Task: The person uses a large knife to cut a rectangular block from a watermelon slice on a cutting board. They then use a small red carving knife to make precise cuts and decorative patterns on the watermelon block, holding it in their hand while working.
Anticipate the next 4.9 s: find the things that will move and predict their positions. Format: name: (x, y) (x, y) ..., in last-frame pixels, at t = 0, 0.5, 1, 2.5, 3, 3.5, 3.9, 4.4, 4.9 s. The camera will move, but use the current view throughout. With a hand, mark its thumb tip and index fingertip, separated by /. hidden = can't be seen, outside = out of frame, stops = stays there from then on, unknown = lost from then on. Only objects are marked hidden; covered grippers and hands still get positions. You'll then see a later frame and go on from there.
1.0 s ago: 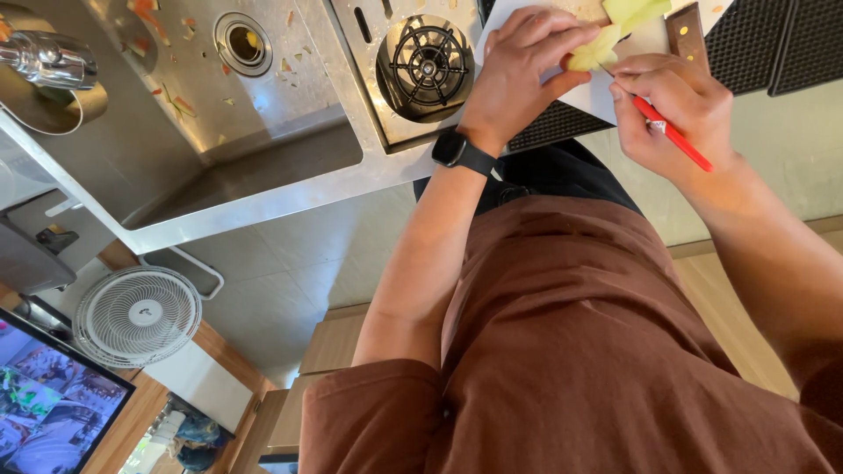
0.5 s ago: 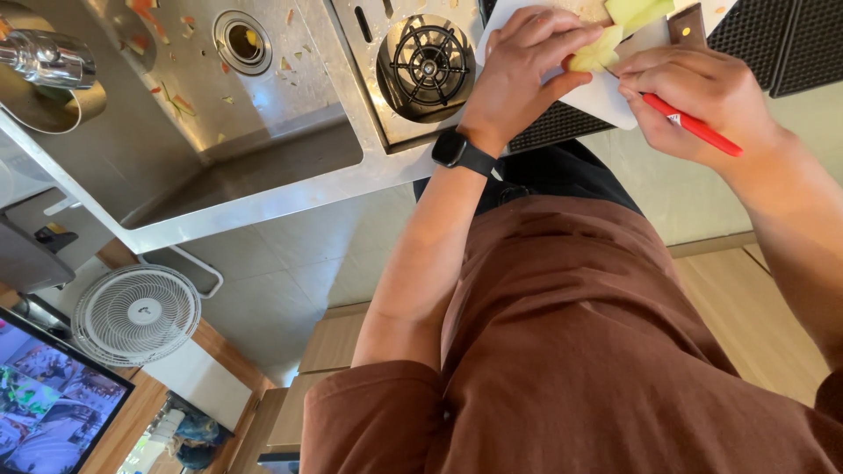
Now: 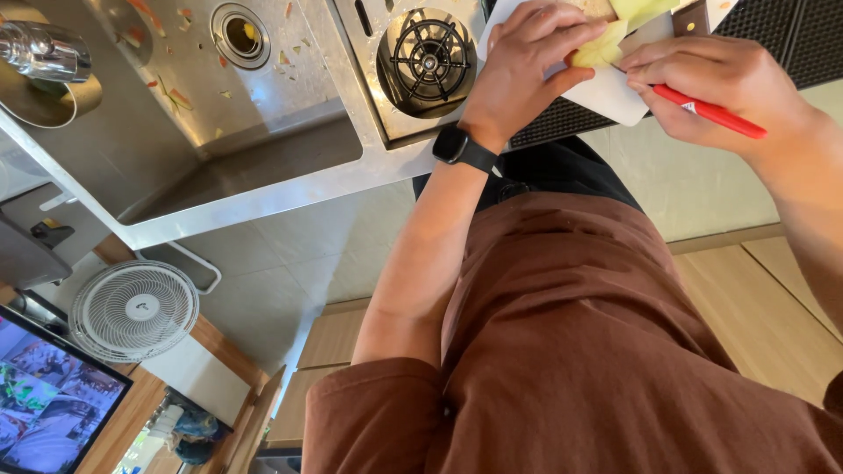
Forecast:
small red carving knife: (694, 105) (719, 97) (702, 90) (686, 101) (685, 109) (685, 115) (679, 120) (678, 120) (693, 143)
right hand: (635, 84)/(633, 81) (645, 82)/(647, 84) (625, 57)/(634, 66) (630, 60)/(634, 71) (633, 64)/(640, 78) (638, 72)/(641, 82) (635, 71)/(631, 79) (638, 76)/(634, 86) (649, 98)/(653, 105)

